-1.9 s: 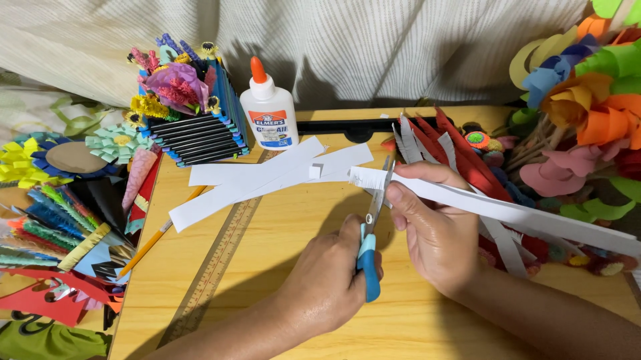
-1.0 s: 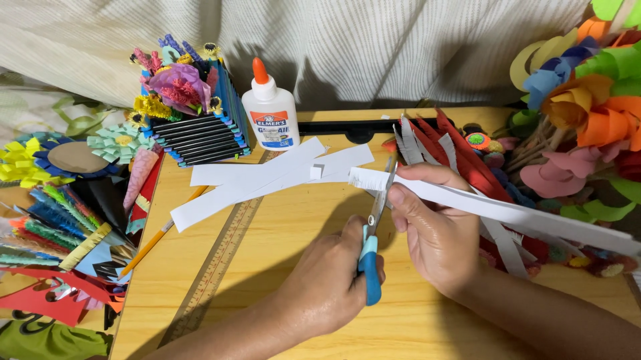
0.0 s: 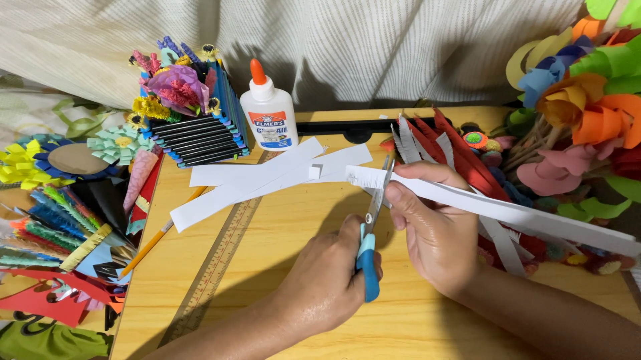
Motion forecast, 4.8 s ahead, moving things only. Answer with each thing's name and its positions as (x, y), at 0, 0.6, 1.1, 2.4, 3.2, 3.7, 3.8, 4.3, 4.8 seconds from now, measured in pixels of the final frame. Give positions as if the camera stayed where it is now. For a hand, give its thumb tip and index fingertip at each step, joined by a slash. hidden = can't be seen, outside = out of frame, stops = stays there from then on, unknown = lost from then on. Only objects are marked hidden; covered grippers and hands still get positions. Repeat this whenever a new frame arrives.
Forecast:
blue-handled scissors: (368, 228) (369, 229) (369, 230) (369, 232) (368, 231) (369, 231) (369, 231) (355, 222) (333, 257)
long folded white paper strip: (496, 209) (487, 206) (487, 204) (489, 205) (490, 208) (490, 205) (487, 204) (484, 195) (477, 185)
left hand: (370, 263)/(369, 243) (382, 265)/(363, 246) (382, 268)/(365, 247) (384, 274)/(365, 251) (376, 264)/(369, 242) (371, 267)/(369, 245) (381, 266)/(366, 244) (365, 265)/(347, 261) (291, 266)/(322, 232)
right hand: (393, 192)/(402, 174) (394, 194)/(403, 177) (393, 194)/(403, 175) (394, 198)/(404, 179) (395, 194)/(403, 178) (395, 194)/(404, 176) (393, 197)/(404, 177) (403, 183)/(401, 171) (399, 176)/(395, 166)

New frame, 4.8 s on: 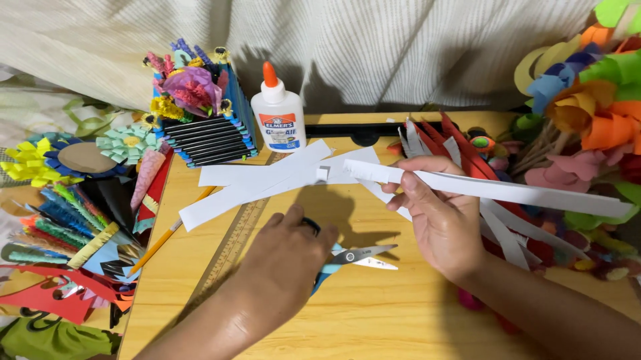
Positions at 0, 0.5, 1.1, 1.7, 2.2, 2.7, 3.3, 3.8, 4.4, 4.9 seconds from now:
long folded white paper strip: (486, 188) (477, 193) (469, 220) (466, 224) (465, 220) (460, 202) (466, 206) (466, 214) (469, 226) (468, 234)
left hand: (298, 266)/(329, 234) (330, 271)/(344, 238) (343, 210)/(347, 207) (349, 215)/(349, 225) (352, 217)/(350, 228) (354, 215)/(350, 228) (346, 211)/(346, 222) (349, 215)/(346, 228) stops
right hand: (408, 179)/(404, 168) (406, 185)/(392, 170) (368, 222)/(371, 203) (362, 232)/(361, 199) (351, 236)/(353, 199) (356, 235)/(352, 198) (364, 220)/(357, 198) (353, 245)/(349, 196) (361, 225)/(357, 198) (354, 234)/(349, 199)

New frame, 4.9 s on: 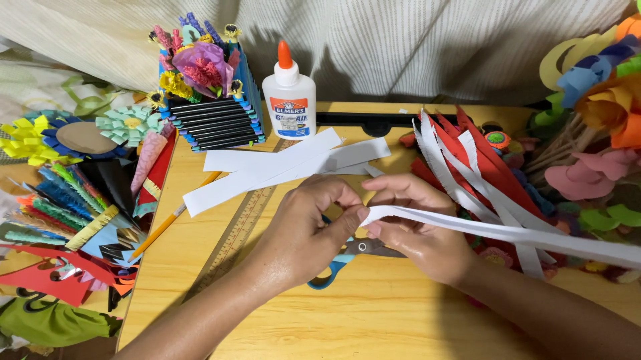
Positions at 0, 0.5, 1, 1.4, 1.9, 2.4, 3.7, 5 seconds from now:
blue-handled scissors: (354, 248) (354, 248) (354, 248) (354, 248) (354, 248) (354, 248) (351, 250) (403, 239)
long folded white paper strip: (491, 231) (491, 228) (492, 231) (490, 233) (451, 275) (422, 276) (509, 176) (548, 156)
left hand: (365, 209)/(360, 220) (360, 204)/(359, 214) (362, 210)/(360, 219) (360, 208)/(357, 220) (365, 211)/(361, 224) (357, 215)/(364, 224) (308, 257)/(333, 233) (407, 290)/(402, 244)
right hand: (368, 227)/(364, 190) (373, 217)/(370, 186) (368, 226)/(363, 189) (370, 234)/(363, 189) (360, 232)/(361, 193) (356, 236)/(357, 197) (430, 163)/(423, 154) (476, 129)/(485, 122)

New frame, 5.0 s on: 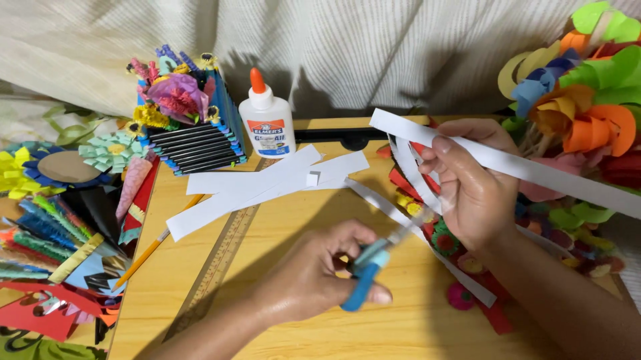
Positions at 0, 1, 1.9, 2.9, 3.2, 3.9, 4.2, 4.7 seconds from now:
blue-handled scissors: (379, 250) (362, 236) (364, 241) stops
long folded white paper strip: (506, 163) (475, 218) (470, 222) stops
left hand: (386, 300)/(381, 255) (378, 272)/(367, 238) (378, 275)/(359, 251) (378, 275)/(357, 257) (380, 279)/(359, 261) (380, 280)/(361, 258) (376, 275)/(362, 258) (377, 274)/(360, 261)
right hand: (440, 141)/(447, 134) (391, 202)/(396, 192) (389, 207)/(394, 197) stops

